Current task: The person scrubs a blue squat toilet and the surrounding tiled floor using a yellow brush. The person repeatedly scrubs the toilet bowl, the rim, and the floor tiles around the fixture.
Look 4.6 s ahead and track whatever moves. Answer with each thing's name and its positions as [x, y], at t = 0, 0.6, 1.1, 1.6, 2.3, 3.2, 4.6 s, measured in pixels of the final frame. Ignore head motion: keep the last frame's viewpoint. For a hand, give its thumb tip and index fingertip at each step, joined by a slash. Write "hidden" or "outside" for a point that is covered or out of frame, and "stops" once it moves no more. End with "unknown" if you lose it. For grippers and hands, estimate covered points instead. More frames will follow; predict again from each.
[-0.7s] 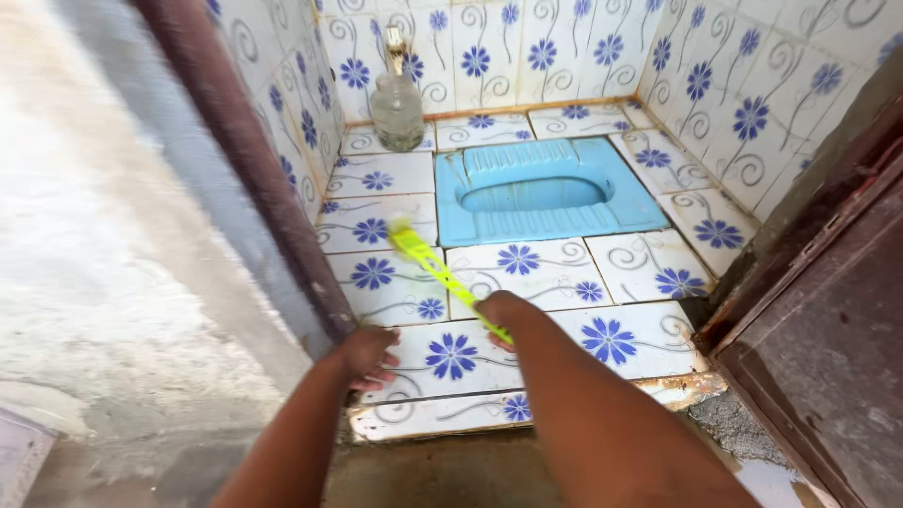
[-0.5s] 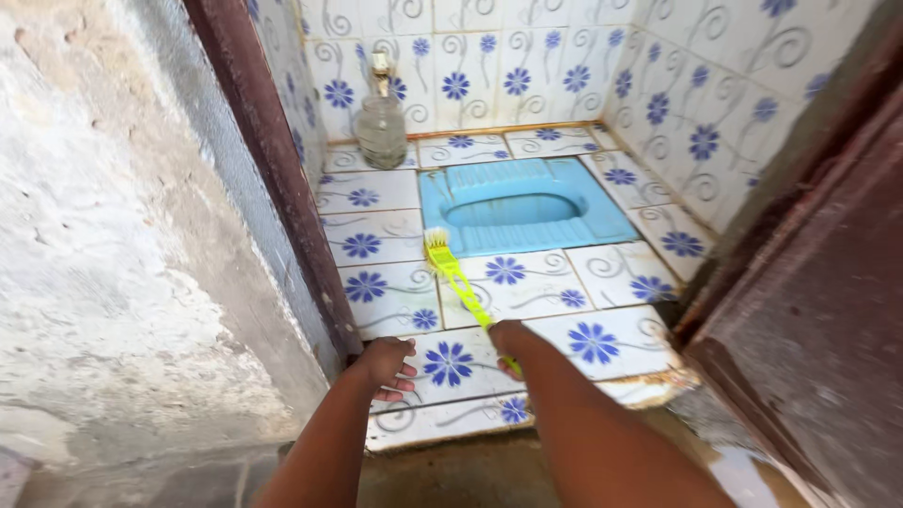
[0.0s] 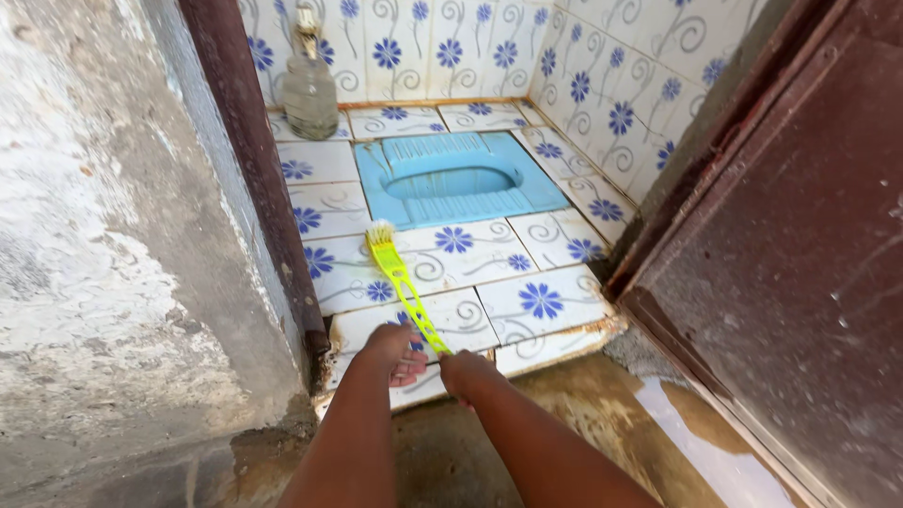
yellow toilet brush: [415, 306] [369, 330] [487, 315] [391, 343] [423, 340] [385, 355] [535, 314]
left hand: [411, 327]/[418, 344] [403, 357]/[403, 365] [376, 355]/[365, 364] [378, 357]/[367, 376] [386, 361]/[385, 375] [390, 299]/[401, 314] [404, 347]/[406, 366]
right hand: [440, 352]/[455, 387] [425, 404]/[414, 400] [515, 379]/[514, 372] [446, 385]/[445, 382] [454, 376]/[456, 378] [417, 392]/[429, 402] [529, 353]/[524, 369]

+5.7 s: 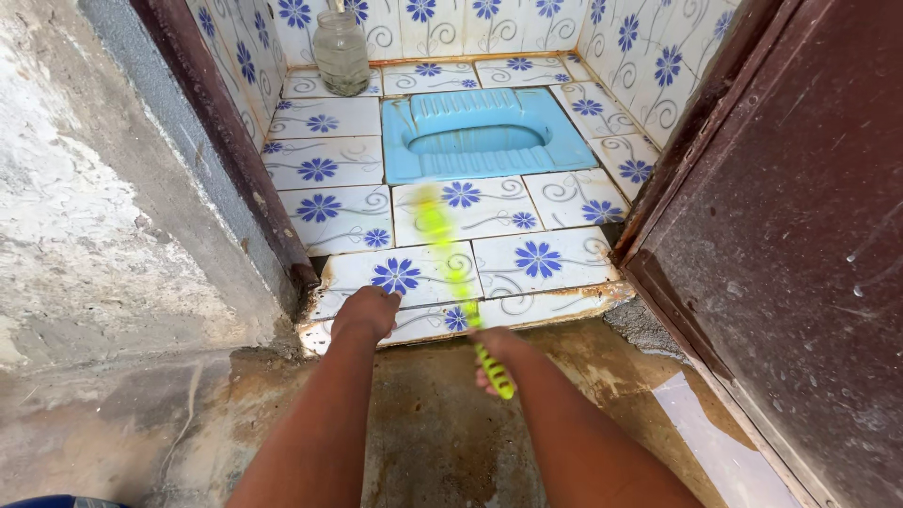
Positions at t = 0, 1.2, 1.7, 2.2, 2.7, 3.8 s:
yellow toilet brush: [461, 289] [457, 296] [403, 302] [442, 337] [433, 322] [464, 293]
left hand: [396, 293]/[391, 314] [408, 288]/[398, 313] [419, 337]/[406, 359] [422, 368]/[416, 351] [414, 350]/[394, 340] [435, 326]/[426, 334]
right hand: [472, 324]/[476, 356] [474, 334]/[480, 361] [394, 380]/[399, 399] [446, 283]/[437, 286] [449, 276]/[441, 279] [435, 278]/[431, 282]

